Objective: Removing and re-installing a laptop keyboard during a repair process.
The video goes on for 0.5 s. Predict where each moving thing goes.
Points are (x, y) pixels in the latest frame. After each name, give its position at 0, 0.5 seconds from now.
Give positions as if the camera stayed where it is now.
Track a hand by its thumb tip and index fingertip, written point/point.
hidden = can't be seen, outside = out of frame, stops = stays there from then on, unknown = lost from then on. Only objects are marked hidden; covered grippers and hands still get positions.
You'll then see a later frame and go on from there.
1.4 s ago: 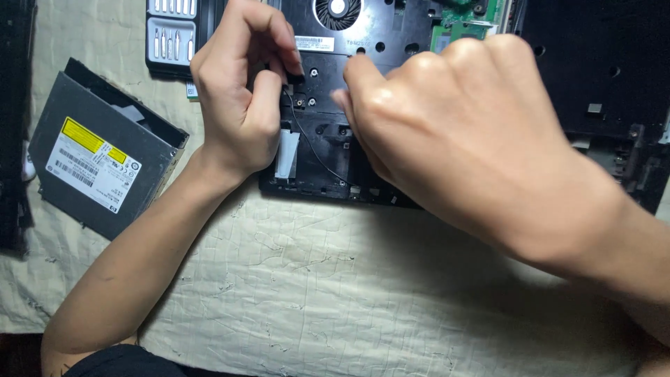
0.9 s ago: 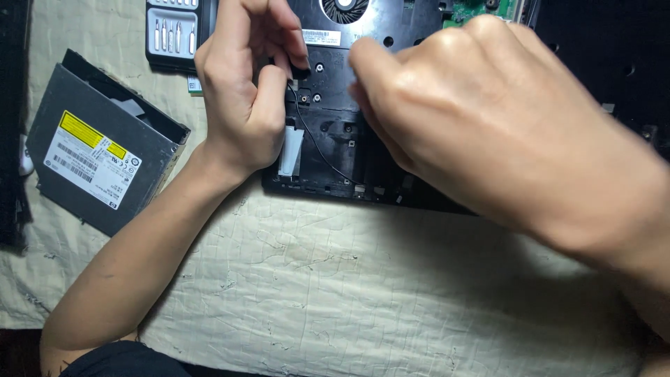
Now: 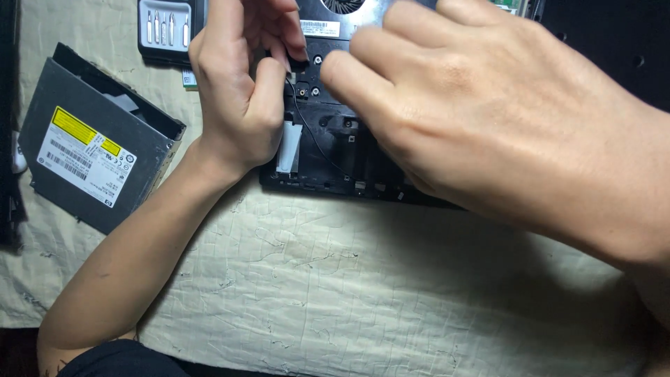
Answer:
right hand: (375, 81)/(386, 82) (402, 87)/(401, 88)

